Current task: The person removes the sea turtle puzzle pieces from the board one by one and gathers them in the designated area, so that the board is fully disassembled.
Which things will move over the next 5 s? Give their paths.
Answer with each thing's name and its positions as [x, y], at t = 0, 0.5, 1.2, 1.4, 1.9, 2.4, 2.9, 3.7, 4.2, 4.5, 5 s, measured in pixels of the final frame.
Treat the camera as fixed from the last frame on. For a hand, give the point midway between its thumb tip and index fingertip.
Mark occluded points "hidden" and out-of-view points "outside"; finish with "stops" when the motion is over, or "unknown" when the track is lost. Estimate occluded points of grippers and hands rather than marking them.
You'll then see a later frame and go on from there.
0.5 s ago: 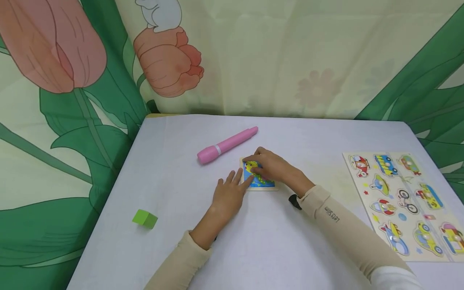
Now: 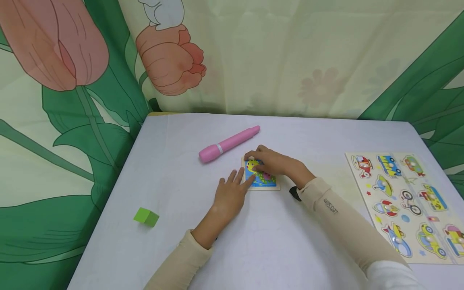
blue and yellow turtle head puzzle piece: [251, 165] [251, 165] [251, 164] [251, 162] [252, 163] [286, 155] [289, 153] stops
right hand: [251, 165] [251, 166] [250, 163] [252, 165] [253, 161] [290, 151] [294, 150] [294, 148] [267, 158] [258, 165] [258, 165]

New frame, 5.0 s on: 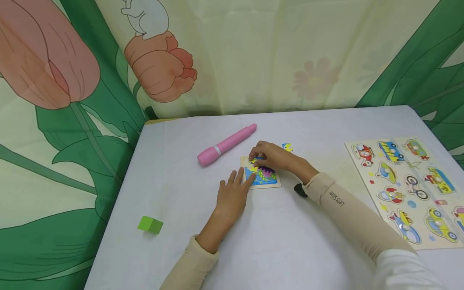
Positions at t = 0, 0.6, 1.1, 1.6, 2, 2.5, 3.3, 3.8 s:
blue puzzle piece with yellow patch: [258, 163] [258, 162] [259, 161] [259, 162] [259, 162] [259, 162] [260, 161] [281, 143]
right hand: [255, 164] [260, 161] [263, 159] [263, 158] [264, 159] [264, 159] [265, 158] [288, 140]

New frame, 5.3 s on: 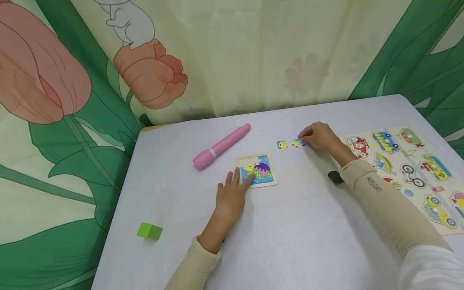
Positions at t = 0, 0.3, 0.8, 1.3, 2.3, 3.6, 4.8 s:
blue puzzle piece with purple corner: [265, 160] [265, 160] [265, 160] [263, 160] [263, 159] [320, 138] [317, 140]
right hand: [304, 138] [280, 146] [263, 163] [263, 164] [261, 161] [325, 135] [319, 137]

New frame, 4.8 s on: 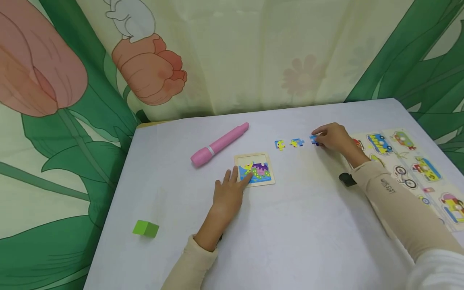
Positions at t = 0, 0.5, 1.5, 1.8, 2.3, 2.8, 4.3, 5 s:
blue puzzle piece with yellow flipper: [245, 170] [245, 170] [245, 170] [245, 170] [245, 170] [245, 169] [249, 160] [285, 160]
right hand: [317, 137] [256, 154] [246, 168] [247, 168] [246, 167] [247, 166] [253, 156] [289, 156]

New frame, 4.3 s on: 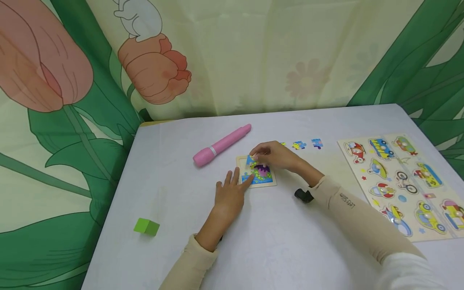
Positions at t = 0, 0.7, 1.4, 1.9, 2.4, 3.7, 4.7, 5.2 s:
blue puzzle piece with yellow flipper: [252, 161] [287, 161] hidden hidden hidden [286, 162] stops
yellow, green and purple puzzle piece: [257, 172] [257, 172] [257, 172] [257, 170] [257, 169] [303, 159] stops
right hand: [256, 157] [292, 158] [281, 159] [259, 169] [258, 169] [308, 153] [309, 155] [299, 154]

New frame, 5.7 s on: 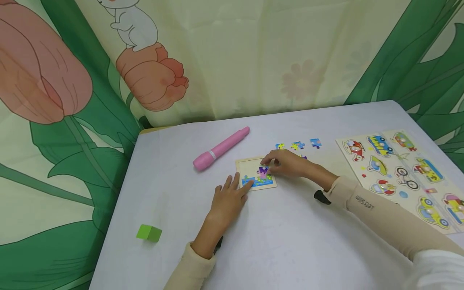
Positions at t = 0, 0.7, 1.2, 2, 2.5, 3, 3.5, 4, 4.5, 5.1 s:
purple and pink shell puzzle piece: [264, 171] [264, 170] [264, 171] [265, 172] [264, 172] [264, 171] [263, 171] [263, 171] [263, 170] [292, 155]
right hand: [268, 169] [266, 171] [269, 170] [266, 178] [266, 176] [266, 171] [266, 171] [266, 171] [266, 170] [298, 152]

